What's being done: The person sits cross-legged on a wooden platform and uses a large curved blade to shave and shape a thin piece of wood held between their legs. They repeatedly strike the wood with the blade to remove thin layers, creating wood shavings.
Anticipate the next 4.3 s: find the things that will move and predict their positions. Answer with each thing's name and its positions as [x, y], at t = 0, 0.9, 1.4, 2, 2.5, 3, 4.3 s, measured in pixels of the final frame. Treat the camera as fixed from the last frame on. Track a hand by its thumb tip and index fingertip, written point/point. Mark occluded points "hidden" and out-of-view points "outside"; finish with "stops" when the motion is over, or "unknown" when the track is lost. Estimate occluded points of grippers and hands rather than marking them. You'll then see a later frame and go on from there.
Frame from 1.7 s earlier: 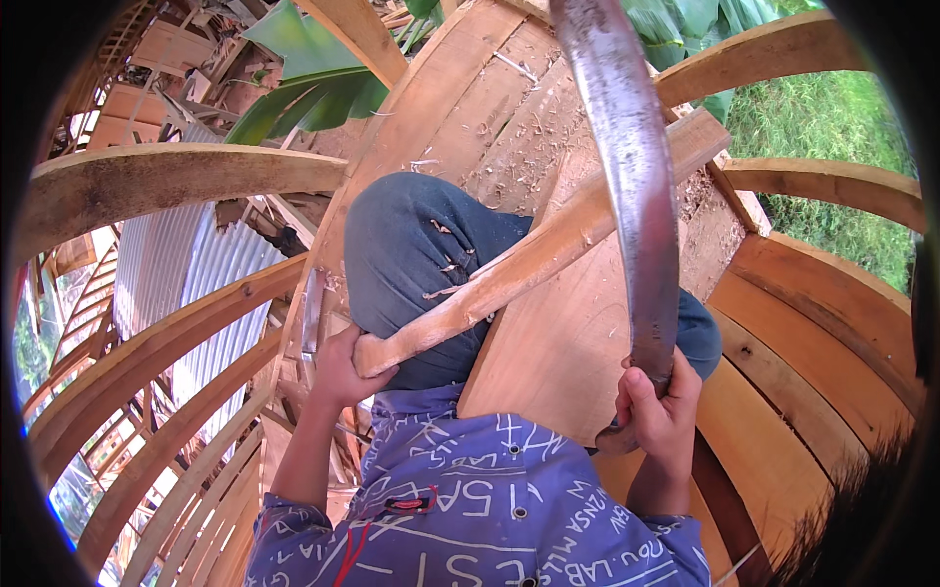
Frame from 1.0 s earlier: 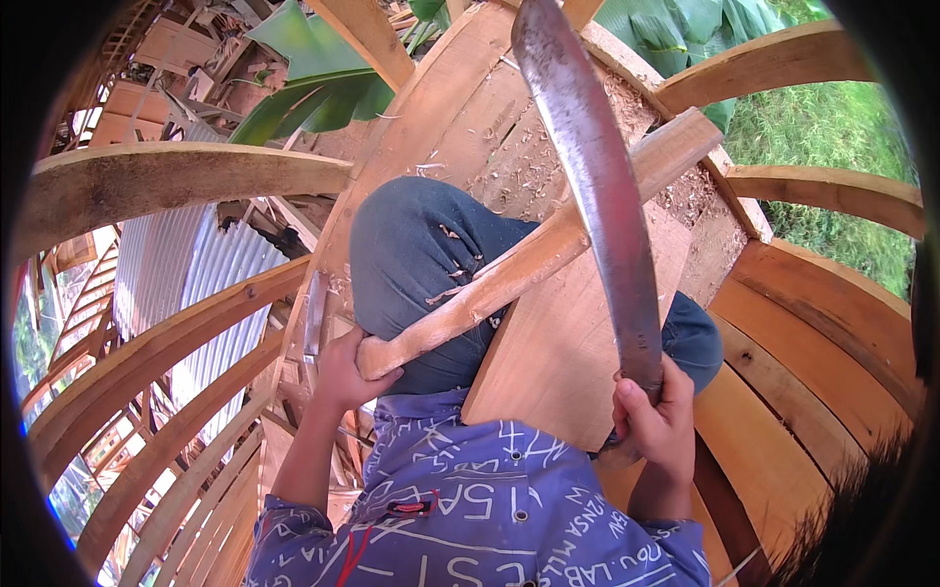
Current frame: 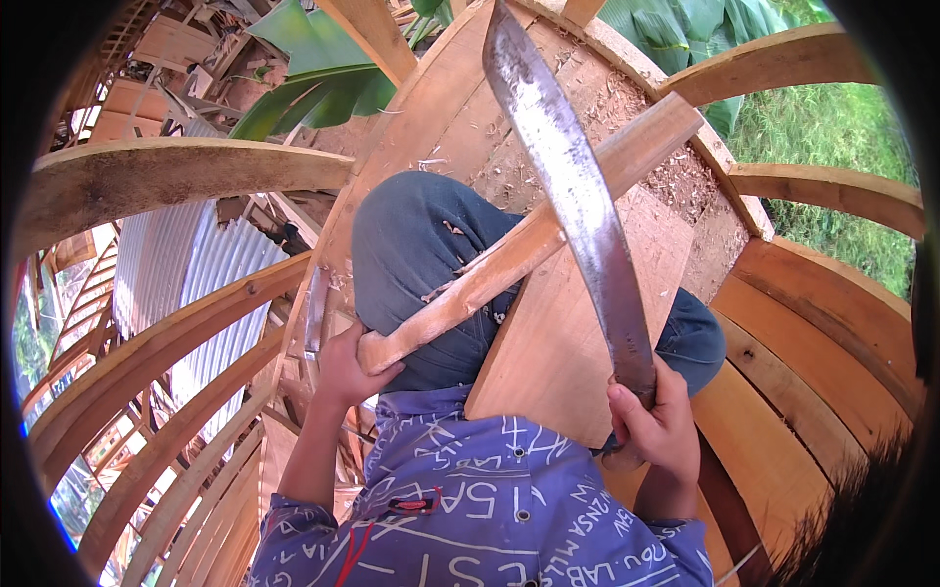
large curved machete: [585, 220] [548, 231] [601, 214] [561, 220] [602, 250] [594, 333] [615, 289]
long thin piece of wood: [526, 247] [516, 247] [530, 250] [581, 247] [584, 205] [588, 244] [611, 239]
left hand: [398, 365]/[377, 327] [401, 362]/[380, 321] [391, 367]/[375, 335] [420, 413]/[412, 383] [397, 433]/[408, 401] [411, 440]/[416, 410] [417, 437]/[429, 408]
right hand: [612, 388]/[612, 376] [589, 387]/[594, 373] [595, 373]/[607, 364] [632, 372]/[652, 358] [697, 342]/[717, 341] [701, 352]/[712, 360] [710, 362]/[716, 372]

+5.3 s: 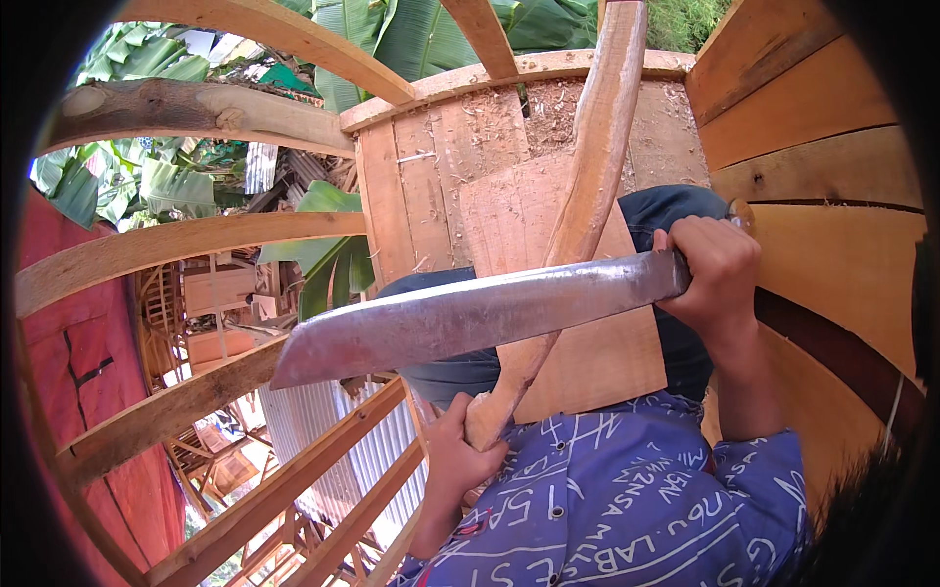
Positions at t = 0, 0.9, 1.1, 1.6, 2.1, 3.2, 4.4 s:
large curved machete: [514, 304] [518, 316] [510, 262] [506, 237] [544, 182] [566, 192] [529, 186]
long thin piece of wood: [576, 235] [574, 250] [559, 272] [579, 280] [571, 266] [521, 270] [520, 288]
left hand: [494, 438]/[477, 418] [493, 445]/[475, 426] [497, 444]/[479, 426] [506, 440]/[487, 423] [503, 418]/[474, 407] [499, 410]/[458, 397] [477, 426]/[443, 431]
right hand: [663, 235]/[686, 247] [652, 255]/[668, 258] [657, 264]/[669, 262] [656, 254]/[670, 256] [679, 244]/[689, 242] [677, 252]/[686, 245] [647, 241]/[656, 240]

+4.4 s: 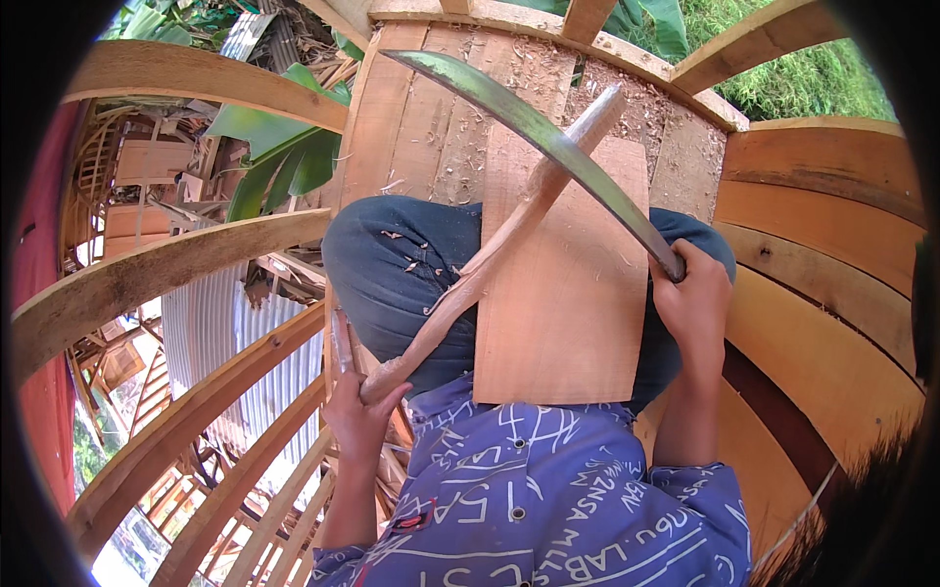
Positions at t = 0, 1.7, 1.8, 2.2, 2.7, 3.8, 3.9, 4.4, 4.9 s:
large curved machete: [566, 153] [696, 78] [704, 72] [498, 176] [545, 154] [507, 183] [511, 182] [644, 81] [574, 74]
long thin piece of wood: [496, 249] [537, 248] [537, 247] [516, 239] [530, 245] [520, 244] [523, 243] [532, 227] [533, 230]
left hand: [407, 387]/[367, 385] [415, 383]/[399, 382] stops
right hand: [662, 261]/[669, 263] [748, 185]/[755, 180] [753, 186]/[760, 180] [640, 191]/[653, 185] [695, 189]/[703, 175] [656, 206]/[665, 190] [663, 204]/[672, 189] [723, 193]/[732, 187] [705, 186]/[714, 173]

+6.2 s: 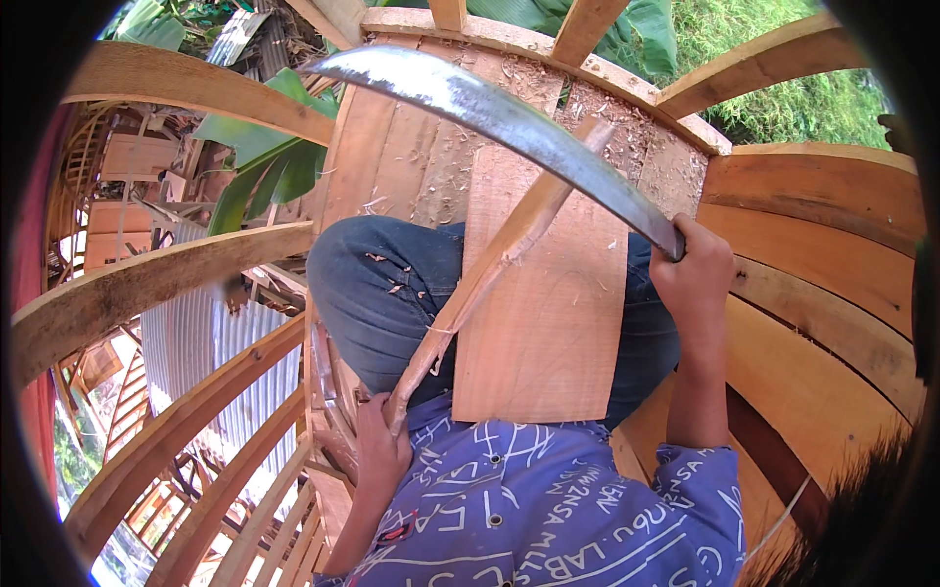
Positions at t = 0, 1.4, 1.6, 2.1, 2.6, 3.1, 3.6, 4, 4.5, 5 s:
large curved machete: [536, 136] [533, 240] [513, 215] [543, 150] [487, 234] [549, 154] [676, 114] [567, 140] [510, 230] [503, 222]
long thin piece of wood: [493, 264] [516, 284] [512, 277] [500, 257] [487, 273] [503, 259] [505, 251] [503, 259] [498, 269] [499, 268]
right hand: [662, 242]/[671, 236] [668, 255]/[680, 247] [649, 265]/[661, 255] [670, 246]/[681, 243] [638, 248]/[648, 238] [667, 233]/[680, 229] [702, 223]/[713, 223] [677, 238]/[685, 232] [643, 263]/[653, 255] [656, 257]/[666, 246]

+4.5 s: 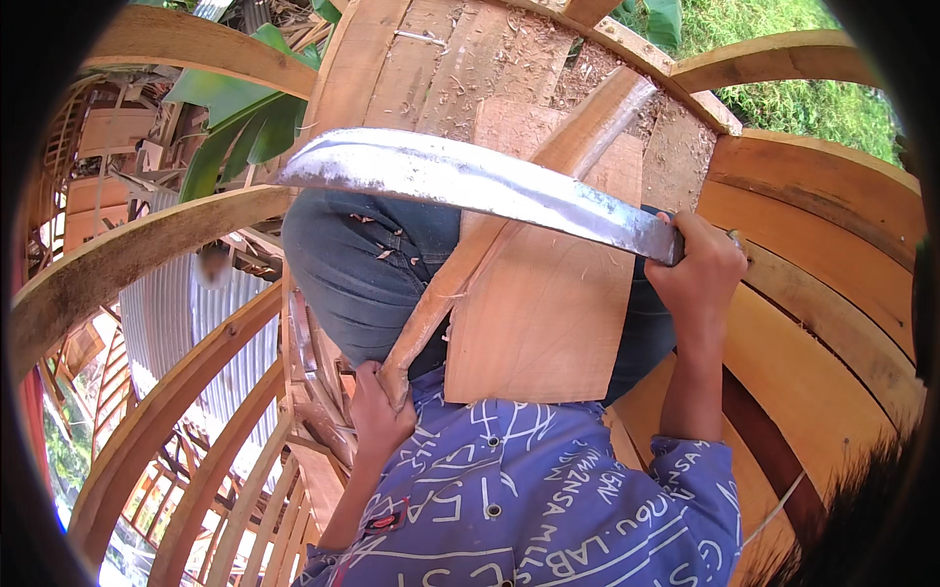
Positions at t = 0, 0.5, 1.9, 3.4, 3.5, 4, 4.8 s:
large curved machete: [511, 191] [503, 182] [537, 142] [551, 110] [516, 104] [557, 98] [508, 151]
long thin piece of wood: [492, 232] [493, 231] [484, 220] [465, 213] [463, 211] [458, 212] [460, 218]
right hand: [655, 238]/[668, 230] [669, 232]/[681, 222] [686, 215]/[698, 209] [661, 197]/[672, 191] [652, 207]/[662, 199] [668, 192]/[675, 186] [666, 193]/[675, 187]

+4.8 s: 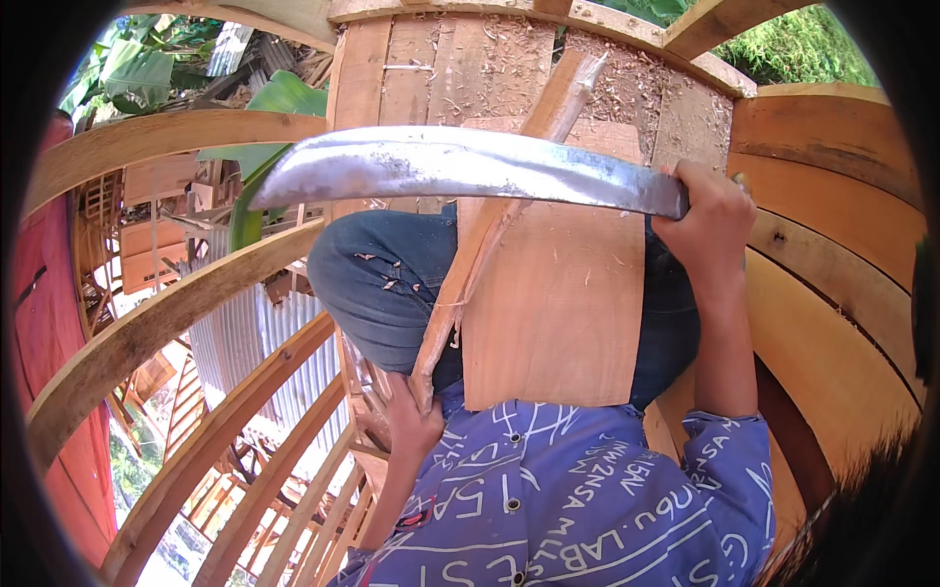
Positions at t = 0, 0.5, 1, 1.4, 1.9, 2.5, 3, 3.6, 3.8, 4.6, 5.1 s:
large curved machete: [502, 166] [525, 104] [547, 86] [572, 67] [533, 100] [508, 71] [528, 81] [630, 8] [575, 16] [549, 70] [606, 53]
long thin piece of wood: [485, 230] [486, 223] [486, 224] [487, 217] [490, 218] [452, 219] [452, 223] [453, 211] [457, 209] [490, 221] [505, 221]
left hand: [432, 397]/[408, 377] [433, 394]/[408, 377] [436, 392]/[410, 374] [438, 393]/[411, 374] [435, 393]/[408, 373] [424, 405]/[408, 380] [406, 405]/[402, 370] [405, 394]/[409, 368] [411, 390]/[409, 366] [430, 391]/[412, 375] [445, 386]/[418, 373]
right hand: [671, 181]/[681, 173] [677, 181]/[686, 172] [683, 176]/[695, 171] [693, 166]/[702, 160] [696, 157]/[706, 151] [665, 146]/[668, 139] [677, 134]/[688, 145] [685, 140]/[693, 146] [678, 144]/[686, 147] [678, 149]/[682, 147] [665, 135]/[676, 138]

